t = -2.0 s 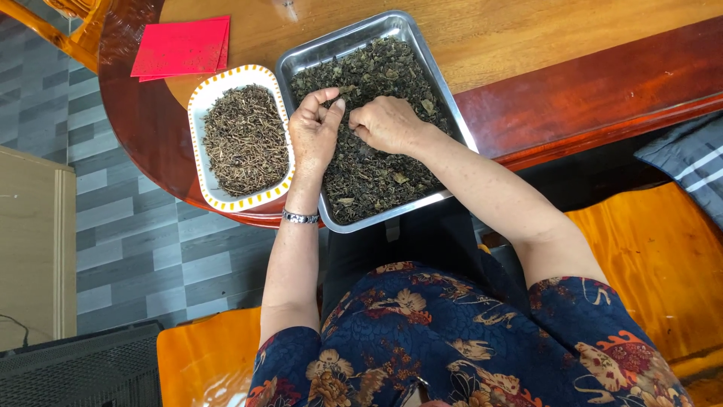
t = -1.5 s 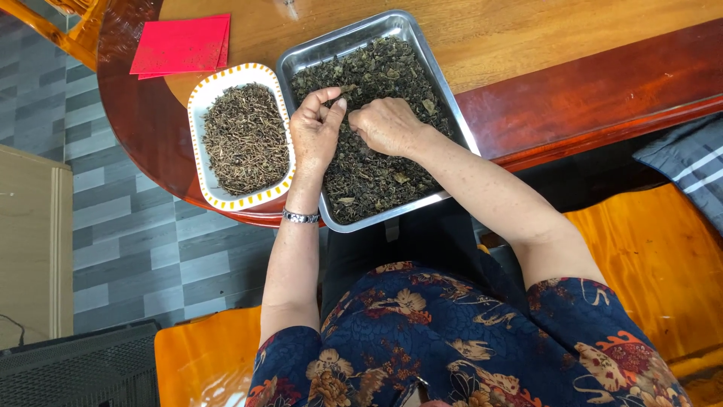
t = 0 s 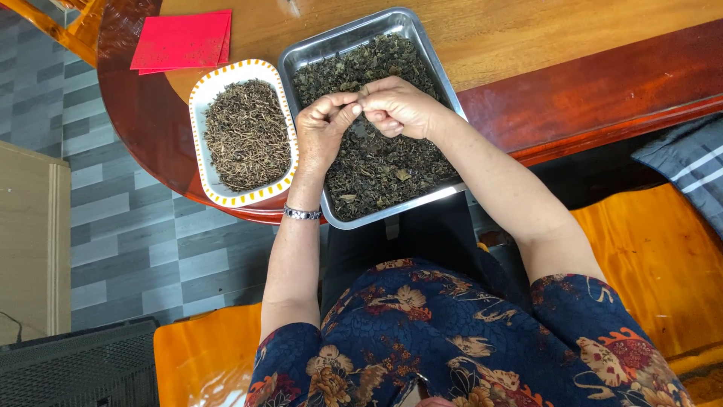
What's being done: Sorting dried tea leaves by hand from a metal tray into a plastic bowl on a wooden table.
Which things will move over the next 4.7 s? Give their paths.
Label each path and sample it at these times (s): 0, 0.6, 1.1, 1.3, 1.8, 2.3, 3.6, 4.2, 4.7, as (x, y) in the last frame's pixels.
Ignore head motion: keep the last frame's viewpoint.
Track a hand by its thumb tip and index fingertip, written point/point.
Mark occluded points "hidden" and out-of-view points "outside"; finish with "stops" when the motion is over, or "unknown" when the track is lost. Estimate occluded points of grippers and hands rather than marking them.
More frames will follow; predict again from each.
left hand: (360, 107)/(358, 97) (327, 86)/(338, 114) (332, 91)/(337, 110) (332, 92)/(345, 115) (327, 104)/(340, 95) (381, 129)/(384, 127) (380, 146)/(377, 140) (364, 121)/(366, 121) (358, 119)/(352, 113)
right hand: (358, 109)/(369, 108) (343, 159)/(340, 157) (371, 105)/(366, 106) (374, 101)/(370, 113) (366, 118)/(360, 119) (386, 106)/(401, 121) (375, 102)/(375, 103) (390, 139)/(388, 139) (390, 152)/(397, 154)

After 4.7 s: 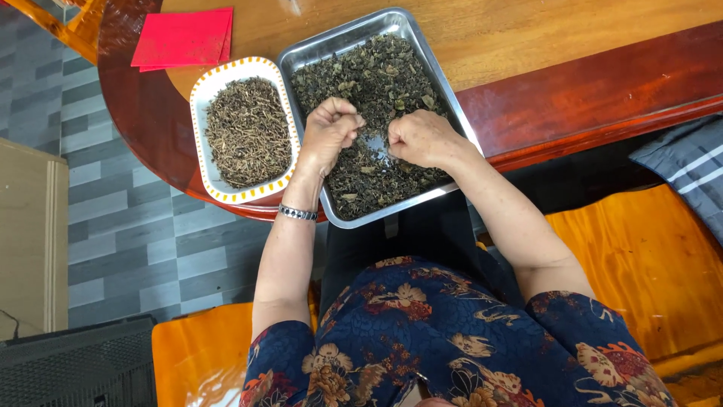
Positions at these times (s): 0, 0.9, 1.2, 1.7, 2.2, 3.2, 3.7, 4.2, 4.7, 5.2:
left hand: (360, 117)/(354, 111) (335, 104)/(340, 102) (336, 104)/(341, 100) (338, 104)/(344, 99) (338, 104)/(343, 100) (339, 105)/(345, 101) (342, 104)/(346, 101) stops
right hand: (391, 150)/(398, 152) (380, 131)/(376, 138) (378, 128)/(378, 136) (397, 91)/(398, 85) (381, 121)/(375, 126) (373, 131)/(378, 138) (396, 94)/(396, 91) (391, 83)/(393, 75) (379, 103)/(376, 101) (386, 90)/(390, 98)

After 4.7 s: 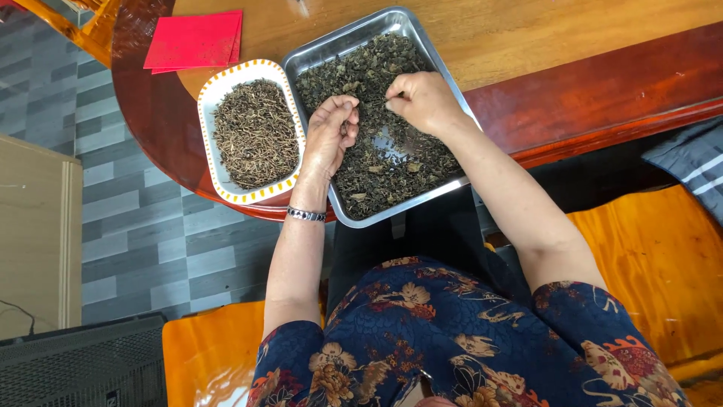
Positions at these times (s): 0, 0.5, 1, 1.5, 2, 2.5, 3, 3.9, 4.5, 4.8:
left hand: (351, 103)/(357, 101) (351, 104)/(357, 101) (352, 104)/(357, 100) (350, 103)/(357, 101) (351, 104)/(357, 102) (350, 103)/(355, 101) (358, 107)/(365, 104) (386, 138)/(395, 130) (410, 146)/(409, 146) (404, 126)/(409, 126)
right hand: (386, 103)/(383, 100) (393, 90)/(397, 97) (385, 101)/(383, 105) (387, 92)/(392, 97) (414, 85)/(400, 89) (391, 111)/(394, 122) (393, 93)/(410, 106) (403, 96)/(401, 101) (395, 99)/(393, 102) (398, 90)/(396, 98)

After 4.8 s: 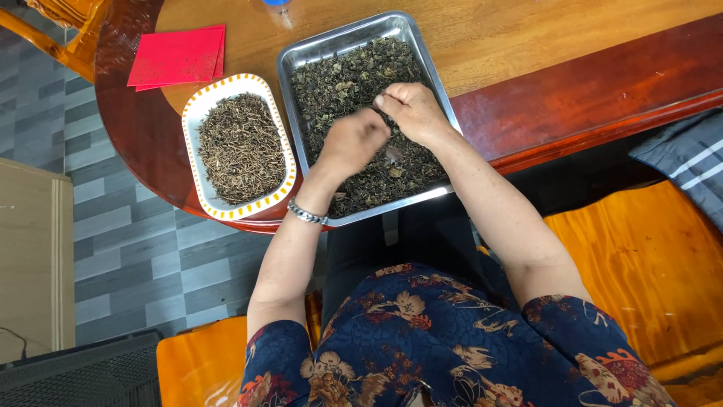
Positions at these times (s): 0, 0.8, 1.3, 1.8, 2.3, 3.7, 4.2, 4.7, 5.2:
left hand: (387, 136)/(392, 136) (220, 117)/(216, 118) (232, 144)/(230, 146) (309, 172)/(275, 145) (344, 201)/(336, 200) unknown
right hand: (380, 100)/(379, 108) (274, 68)/(266, 88) (303, 62)/(300, 83) (419, 93)/(421, 64) (422, 90)/(430, 68) (415, 84)/(417, 81) (344, 144)/(332, 150) (332, 142)/(338, 149) (340, 117)/(337, 127)

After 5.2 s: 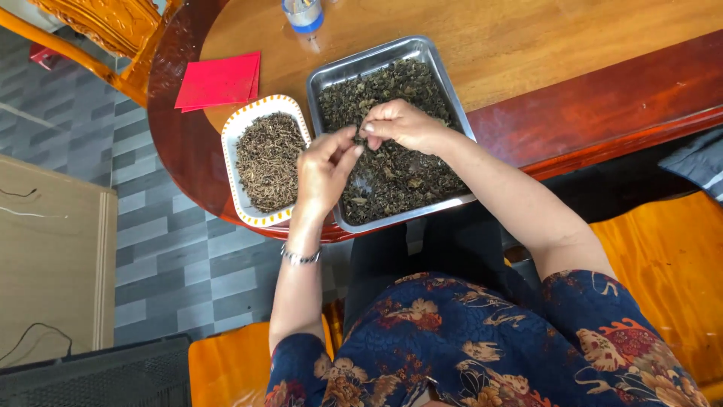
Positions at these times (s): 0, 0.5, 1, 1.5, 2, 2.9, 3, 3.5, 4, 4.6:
left hand: (358, 149)/(356, 132) (369, 125)/(370, 123) (365, 131)/(368, 137) (348, 122)/(354, 124) (355, 126)/(359, 125) (387, 126)/(387, 123) (388, 125)/(387, 122) (383, 141)/(381, 138) (371, 135)/(370, 136) (368, 144)/(365, 145)
right hand: (364, 127)/(362, 137) (384, 81)/(385, 89) (398, 58)/(389, 75) (396, 72)/(388, 93) (381, 128)/(379, 127) (380, 104)/(384, 108) (381, 103)/(385, 107) (376, 114)/(378, 112) (378, 129)/(379, 125) (365, 149)/(374, 144)

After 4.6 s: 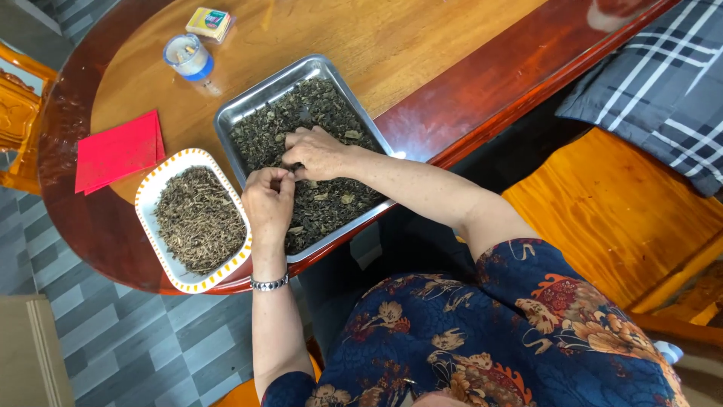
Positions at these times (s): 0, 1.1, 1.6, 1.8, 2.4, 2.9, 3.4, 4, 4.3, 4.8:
left hand: (290, 174)/(287, 176) (262, 163)/(268, 150) (260, 163)/(262, 146) (272, 163)/(269, 147) (276, 153)/(276, 152) (266, 162)/(264, 155) (255, 165)/(263, 153) (258, 161)/(265, 152) (261, 160)/(265, 152) (282, 157)/(276, 153)
right hand: (291, 179)/(297, 171) (290, 155)/(288, 153) (289, 140)/(286, 141) (288, 141)/(286, 144) (283, 155)/(281, 156) (297, 165)/(299, 165) (292, 156)/(292, 157) (285, 149)/(288, 152) (284, 150)/(287, 153) (277, 158)/(283, 164)

